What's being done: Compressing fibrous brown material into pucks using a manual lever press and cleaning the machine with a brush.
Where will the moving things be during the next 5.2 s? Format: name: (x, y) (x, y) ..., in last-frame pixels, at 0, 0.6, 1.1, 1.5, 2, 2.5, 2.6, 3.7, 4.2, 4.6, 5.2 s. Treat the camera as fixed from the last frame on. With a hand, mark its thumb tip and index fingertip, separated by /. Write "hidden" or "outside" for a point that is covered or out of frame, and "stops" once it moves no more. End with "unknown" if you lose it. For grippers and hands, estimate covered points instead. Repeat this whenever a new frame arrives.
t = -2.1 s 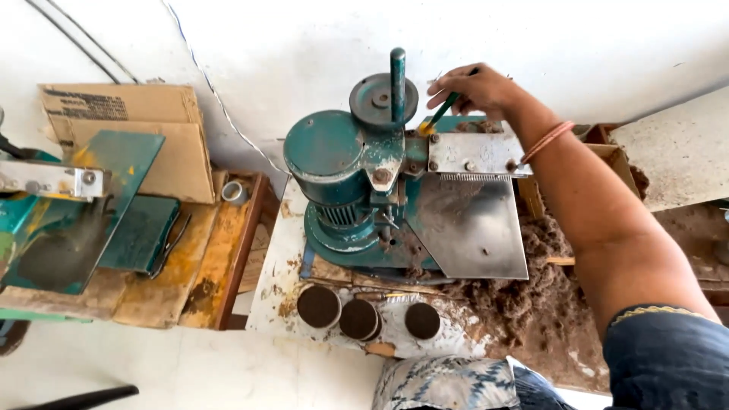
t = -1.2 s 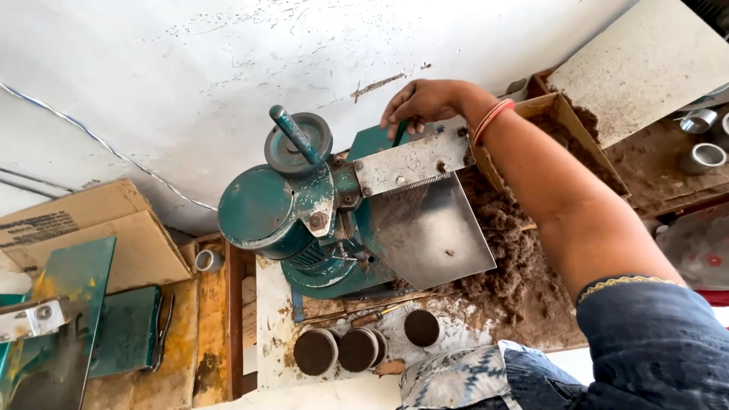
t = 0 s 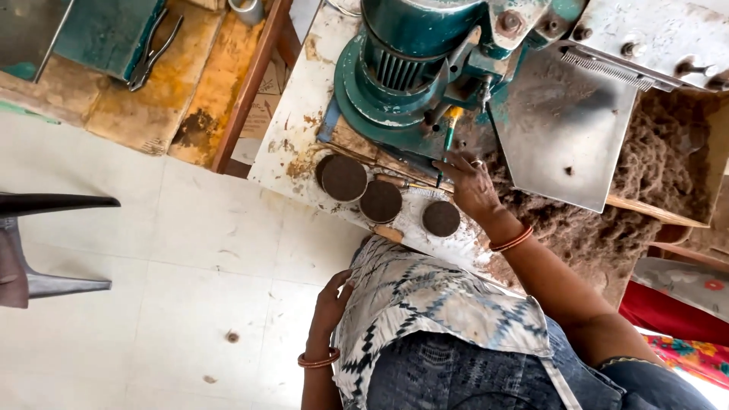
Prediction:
green-handled paintbrush: (449, 139) (480, 157) (521, 188) stops
thin wooden comb tool: (436, 206) (455, 217) (471, 227) (508, 240) (554, 252) (527, 242) (532, 228) (522, 231) (511, 230) (500, 260) (513, 225)
brown fiber puck with white band: (441, 219) (441, 219) (442, 229) (477, 246) (510, 238) (515, 246) (523, 260) (535, 278) (526, 274) (495, 255) (542, 277)
left hand: (352, 283)/(348, 270) (414, 277)/(417, 259) (462, 252)/(452, 207) (508, 274)/(495, 224) (553, 259)/(531, 221) (545, 255)/(537, 233) (553, 265)/(548, 242) (545, 287)/(542, 255) (529, 271)/(525, 255) (494, 262)/(491, 248) (525, 271)/(522, 254)
right hand: (460, 177)/(437, 162) (440, 202)/(442, 184) (494, 250)/(492, 240) (544, 270)/(528, 258) (580, 287)/(583, 268) (552, 272)/(568, 245) (552, 263)/(564, 238) (537, 259)/(544, 239) (530, 264)/(539, 239) (523, 283)/(538, 255) (526, 255)/(537, 233)

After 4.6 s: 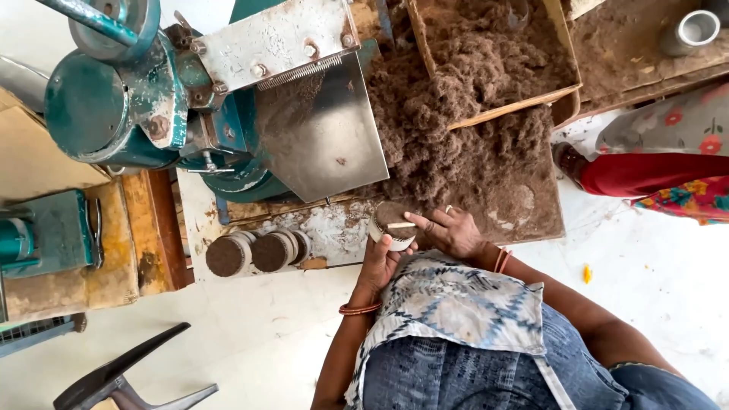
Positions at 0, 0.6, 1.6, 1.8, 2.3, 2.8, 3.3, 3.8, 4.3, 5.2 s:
thin wooden comb tool: (402, 225) (412, 182) (438, 178) (443, 178) (422, 184) (391, 196) (399, 202) (393, 201) (396, 208) (401, 212)
brown fiber puck with white band: (393, 224) (413, 232) (307, 166) (299, 161) stops
brown fiber puck with white band: (271, 252) (271, 252) (271, 252) (271, 252) (276, 233) (372, 203) (379, 205) (388, 208) (391, 215) (391, 214)
left hand: (387, 234)/(396, 217) (392, 236)/(405, 214) (342, 181)/(275, 158) (325, 190)/(250, 181) (302, 224)/(259, 243) (383, 223)/(362, 186) (398, 223)/(372, 191) (395, 228)/(382, 196) (396, 233)/(390, 201) (393, 229)/(389, 203)
right hand: (423, 237)/(409, 211) (430, 204)/(418, 183) (452, 200)/(446, 175) (454, 201)/(450, 177) (435, 204)/(430, 183) (415, 213)/(401, 188) (426, 216)/(415, 189) (416, 221)/(406, 191) (419, 222)/(406, 195) (424, 226)/(408, 203)

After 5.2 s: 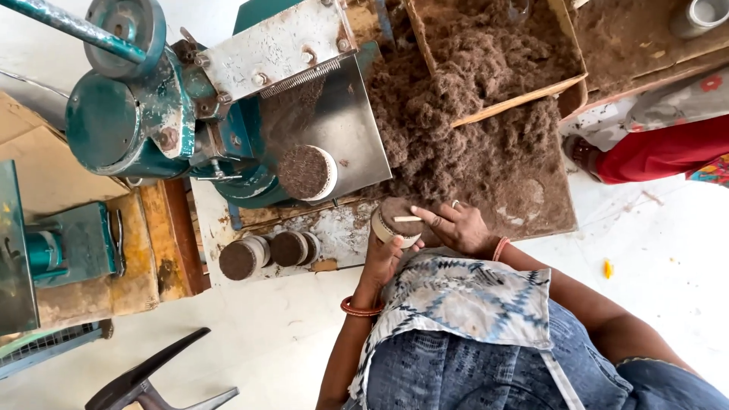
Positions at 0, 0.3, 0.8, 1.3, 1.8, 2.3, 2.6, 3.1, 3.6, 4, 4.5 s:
thin wooden comb tool: (408, 219) (419, 190) (420, 193) (403, 218) (394, 198) (421, 197) (438, 186) (397, 198) (397, 203) (391, 213) (396, 216)
brown fiber puck with white band: (398, 221) (397, 227) (397, 231) (396, 230) (399, 234) (289, 166) (278, 156) stops
brown fiber puck with cream band: (288, 248) (288, 248) (288, 248) (288, 248) (288, 248) (288, 248) (277, 241) (316, 225) (379, 205) (384, 219) (387, 221)
left hand: (400, 236)/(396, 210) (394, 244)/(389, 209) (394, 248)/(389, 208) (394, 244)/(397, 215) (399, 253)/(402, 218) (331, 179)/(261, 166) (314, 225)/(261, 234) (330, 229)/(289, 225) (381, 219)/(381, 195) (390, 234)/(383, 204) (392, 239)/(384, 208)
right hand: (431, 232)/(415, 209) (439, 204)/(429, 181) (442, 207)/(431, 182) (426, 225)/(409, 204) (421, 222)/(406, 197) (441, 214)/(431, 191) (448, 209)/(443, 187) (415, 216)/(403, 194) (424, 223)/(408, 195) (416, 231)/(402, 203) (416, 231)/(403, 202)

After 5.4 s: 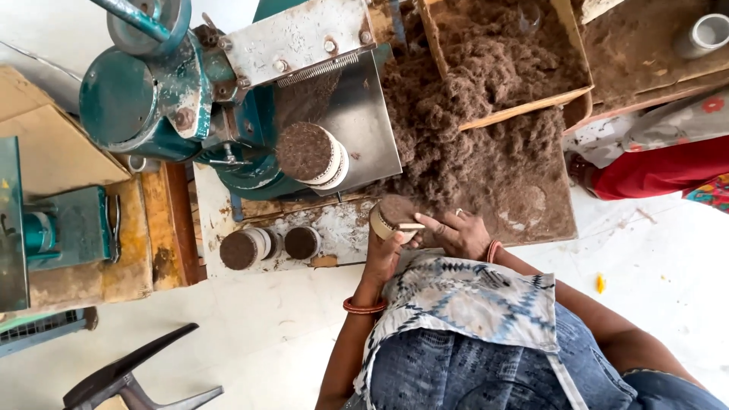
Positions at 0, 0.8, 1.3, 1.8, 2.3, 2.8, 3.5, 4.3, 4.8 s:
thin wooden comb tool: (411, 227) (426, 175) (451, 182) (452, 174) (429, 191) (423, 196) (444, 162) (407, 213) (411, 212)
brown fiber puck with cream band: (394, 218) (430, 238) (387, 169) (359, 122) stops
brown fiber puck with white band: (302, 243) (302, 243) (302, 243) (302, 243) (316, 224) (405, 201) (413, 223) (396, 220) (399, 220)
left hand: (399, 233)/(394, 207) (424, 259)/(417, 207) (421, 183)/(355, 159) (339, 204)/(306, 200) (336, 228)/(297, 227) (404, 210)/(388, 183) (415, 240)/(402, 197) (397, 229)/(399, 207) (399, 230)/(403, 210)
right hand: (438, 236)/(420, 214) (442, 197)/(434, 173) (464, 208)/(458, 186) (462, 194)/(458, 179) (445, 209)/(440, 190) (444, 218)/(433, 191) (453, 188)/(443, 167) (424, 225)/(413, 198) (430, 220)/(419, 197)

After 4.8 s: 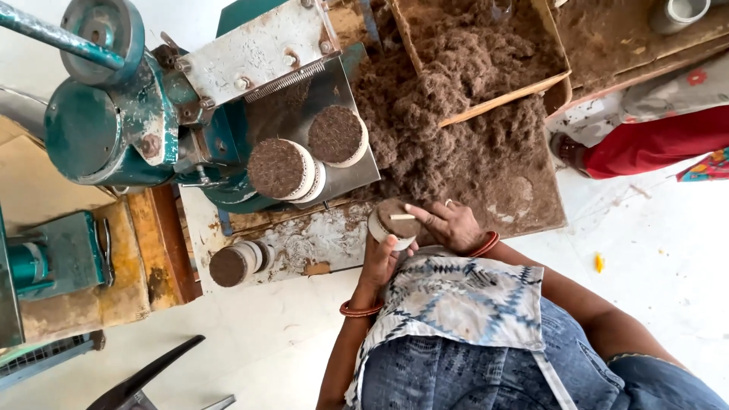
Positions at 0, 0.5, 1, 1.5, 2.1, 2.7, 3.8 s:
thin wooden comb tool: (403, 216) (403, 217) (402, 214) (393, 197) (388, 211) (456, 166) (456, 162)
brown fiber puck with white band: (394, 222) (400, 225) (398, 221) (401, 224) (392, 219) (389, 147) (384, 60)
left hand: (392, 237)/(396, 214) (394, 240)/(400, 215) (390, 237)/(401, 216) (392, 246)/(399, 214) (375, 237)/(385, 211) (410, 206)/(331, 166) (277, 253)/(229, 260)
right hand: (424, 223)/(410, 201) (426, 222)/(408, 202) (423, 220)/(407, 198) (422, 216)/(407, 190) (413, 219)/(394, 199) (459, 192)/(461, 169) (462, 187)/(461, 171)

